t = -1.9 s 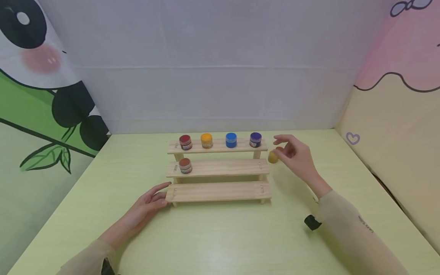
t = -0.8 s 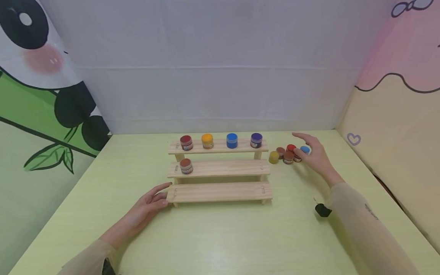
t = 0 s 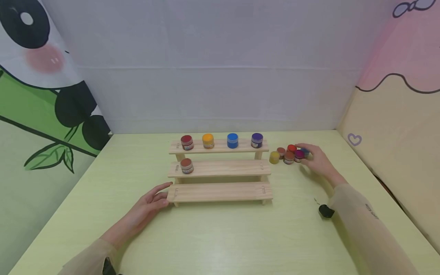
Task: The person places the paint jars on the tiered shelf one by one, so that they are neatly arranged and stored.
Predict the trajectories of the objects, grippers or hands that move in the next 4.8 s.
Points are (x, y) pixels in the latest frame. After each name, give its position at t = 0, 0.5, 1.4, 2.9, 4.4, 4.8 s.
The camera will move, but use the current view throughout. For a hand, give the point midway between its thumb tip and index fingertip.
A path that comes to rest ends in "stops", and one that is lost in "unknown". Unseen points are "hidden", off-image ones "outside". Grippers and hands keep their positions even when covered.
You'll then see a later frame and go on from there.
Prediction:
light blue paint jar: (305, 153) (309, 156) (308, 162) (306, 153) (267, 162) (256, 165)
right hand: (291, 152) (297, 155) (299, 160) (298, 152) (260, 163) (250, 166)

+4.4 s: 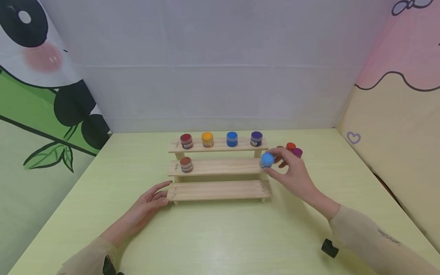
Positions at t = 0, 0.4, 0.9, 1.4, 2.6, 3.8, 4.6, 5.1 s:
light blue paint jar: (267, 160) (256, 164) (241, 164) (231, 161) (213, 161) stops
right hand: (259, 161) (249, 164) (235, 164) (224, 161) (207, 161) (204, 161) (206, 162) (209, 162)

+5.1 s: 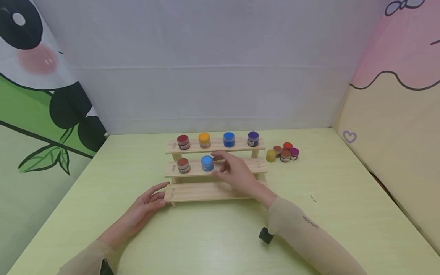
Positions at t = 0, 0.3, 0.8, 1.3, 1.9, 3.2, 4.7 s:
right hand: (206, 162) (212, 161) (231, 151) (248, 145) (264, 142) (285, 147) (285, 157)

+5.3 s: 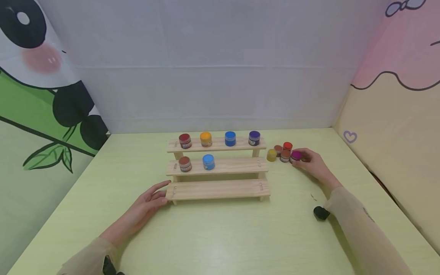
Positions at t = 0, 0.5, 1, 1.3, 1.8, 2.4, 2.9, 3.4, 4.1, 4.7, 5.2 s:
magenta paint jar: (296, 157) (295, 156) (295, 155) (294, 155) (292, 151) (277, 153) (264, 157) (253, 160) (241, 158) (236, 158) (234, 158)
right hand: (286, 156) (286, 155) (286, 154) (287, 154) (282, 151) (269, 154) (256, 158) (246, 160) (235, 158) (230, 157) (228, 158)

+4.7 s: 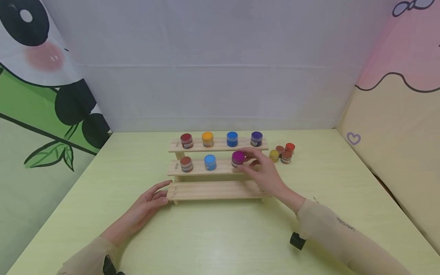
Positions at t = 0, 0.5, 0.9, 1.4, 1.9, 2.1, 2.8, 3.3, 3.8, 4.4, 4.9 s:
right hand: (232, 158) (230, 158) (229, 159) (227, 161) (227, 163) (227, 162) (228, 162) (238, 157) (253, 146) (263, 140) (272, 142)

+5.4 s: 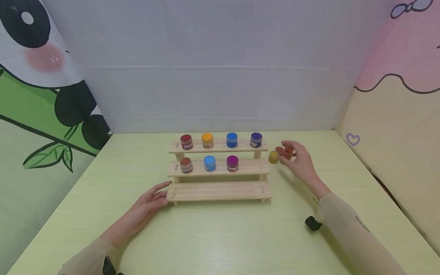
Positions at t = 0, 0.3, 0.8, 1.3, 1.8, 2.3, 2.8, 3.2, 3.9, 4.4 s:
brown paint jar: (287, 156) (287, 156) (286, 158) (286, 159) (286, 160) (288, 156) (283, 152) (277, 154) (262, 159) (257, 163)
right hand: (274, 150) (276, 152) (276, 155) (278, 158) (278, 159) (279, 154) (274, 152) (267, 153) (253, 159) (250, 161)

